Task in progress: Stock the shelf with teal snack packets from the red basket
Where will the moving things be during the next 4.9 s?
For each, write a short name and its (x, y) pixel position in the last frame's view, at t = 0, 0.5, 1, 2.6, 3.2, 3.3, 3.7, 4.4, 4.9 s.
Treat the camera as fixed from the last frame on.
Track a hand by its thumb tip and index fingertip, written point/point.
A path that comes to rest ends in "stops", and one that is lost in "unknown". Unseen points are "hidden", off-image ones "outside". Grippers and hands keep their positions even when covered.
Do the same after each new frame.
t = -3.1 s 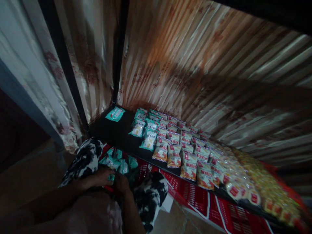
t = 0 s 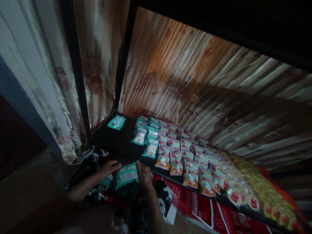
teal snack packet: (128, 175) (125, 179) (125, 178) (129, 162) (125, 160) (126, 159) (126, 158) (127, 157) (129, 159)
left hand: (122, 163)/(121, 168) (118, 175)/(121, 174) (120, 176)/(118, 172) (125, 166)/(123, 162) (123, 166)/(120, 161) (123, 165)/(121, 161) (123, 166)/(121, 159) (122, 169)/(124, 162) (123, 174)/(126, 165)
right hand: (138, 161)/(138, 172) (132, 162)/(136, 173) (130, 159)/(135, 169) (136, 160)/(133, 158) (132, 162)/(133, 159) (132, 162)/(133, 160) (131, 163)/(130, 163) (129, 164)/(129, 158) (128, 165)/(129, 158)

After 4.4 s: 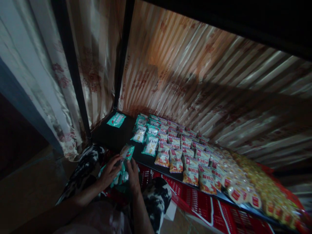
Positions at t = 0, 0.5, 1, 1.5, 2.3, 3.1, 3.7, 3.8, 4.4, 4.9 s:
teal snack packet: (126, 155) (128, 156) (130, 157) (129, 161) (126, 169) (122, 170) (123, 164) (123, 164) (125, 158) (127, 155)
left hand: (121, 166)/(123, 159) (121, 171)/(125, 162) (121, 169)/(123, 160) (119, 167)/(122, 159) (118, 165)/(122, 161) (117, 168)/(123, 167) (119, 163)/(118, 158) (119, 161)/(120, 158) (121, 157)/(117, 152) (125, 150)/(122, 149)
right hand: (128, 161)/(128, 155) (127, 162)/(128, 156) (127, 163)/(130, 157) (123, 166)/(123, 162) (136, 165)/(125, 162) (130, 170)/(130, 168) (130, 168)/(131, 163) (130, 168)/(131, 162) (127, 161)/(128, 155) (130, 157)/(130, 151)

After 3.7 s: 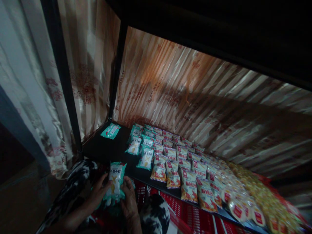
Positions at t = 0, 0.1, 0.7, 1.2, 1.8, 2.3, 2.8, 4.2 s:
teal snack packet: (116, 181) (116, 181) (117, 173) (120, 170) (124, 162) (128, 158) (131, 153) (133, 152)
left hand: (111, 179)/(110, 174) (111, 178)/(112, 174) (113, 173)/(110, 167) (118, 165)/(116, 163) (122, 158)/(121, 157) (126, 155)/(124, 153) (129, 150)/(127, 148) (130, 157)/(127, 148)
right hand: (123, 186)/(124, 179) (123, 185)/(124, 178) (120, 177)/(121, 171) (122, 172)/(124, 165) (127, 167)/(131, 161) (131, 168)/(135, 160) (132, 165)/(136, 158) (134, 167)/(136, 158)

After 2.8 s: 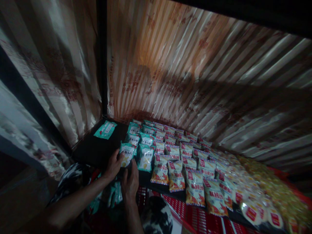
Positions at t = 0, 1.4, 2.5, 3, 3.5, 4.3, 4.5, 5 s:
teal snack packet: (127, 155) (128, 154) (130, 155) (131, 155) (131, 156) (133, 158) stops
left hand: (123, 152)/(122, 149) (126, 159)/(122, 149) (129, 156)/(123, 145) (130, 157)/(126, 147) (127, 157)/(125, 147) (130, 152)/(128, 144) stops
right hand: (128, 170)/(132, 160) (130, 170)/(132, 161) (143, 166)/(149, 159) (143, 166)/(148, 158) (142, 166)/(148, 158) (144, 153)/(148, 145) stops

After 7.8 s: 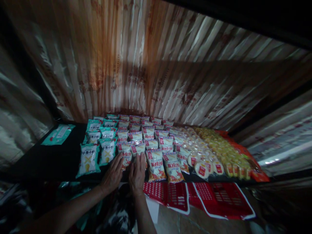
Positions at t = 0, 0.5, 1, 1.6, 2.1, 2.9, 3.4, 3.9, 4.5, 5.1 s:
left hand: (121, 169)/(126, 158) (125, 173)/(134, 164) (139, 172)/(145, 164) (144, 171)/(151, 165) (150, 172)/(156, 164) (150, 173)/(157, 167) (149, 173)/(156, 166) (149, 173)/(156, 166) (149, 174)/(157, 167) (150, 174)/(156, 169)
right hand: (134, 165)/(138, 155) (150, 169)/(157, 161) (151, 168)/(159, 161) (151, 164)/(159, 157) (152, 167)/(161, 159) (161, 170)/(166, 162) (169, 169)/(179, 164) (171, 165)/(182, 161) (165, 161)/(176, 157) (177, 165)/(185, 160)

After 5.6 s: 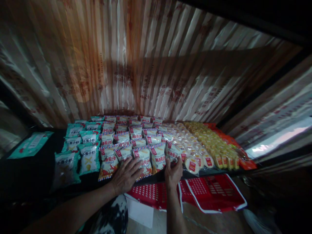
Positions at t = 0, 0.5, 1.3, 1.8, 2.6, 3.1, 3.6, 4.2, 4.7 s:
left hand: (137, 177)/(144, 170) (137, 177)/(144, 170) (137, 176)/(143, 169) (137, 176)/(143, 168) (136, 176)/(143, 167) (137, 176)/(141, 170) (127, 186)/(133, 177) (80, 195)/(89, 180) (61, 179)/(57, 164)
right hand: (168, 158)/(179, 157) (171, 158)/(180, 156) (170, 158)/(176, 153) (166, 157)/(173, 151) (165, 158)/(171, 151) (167, 160)/(170, 152) unknown

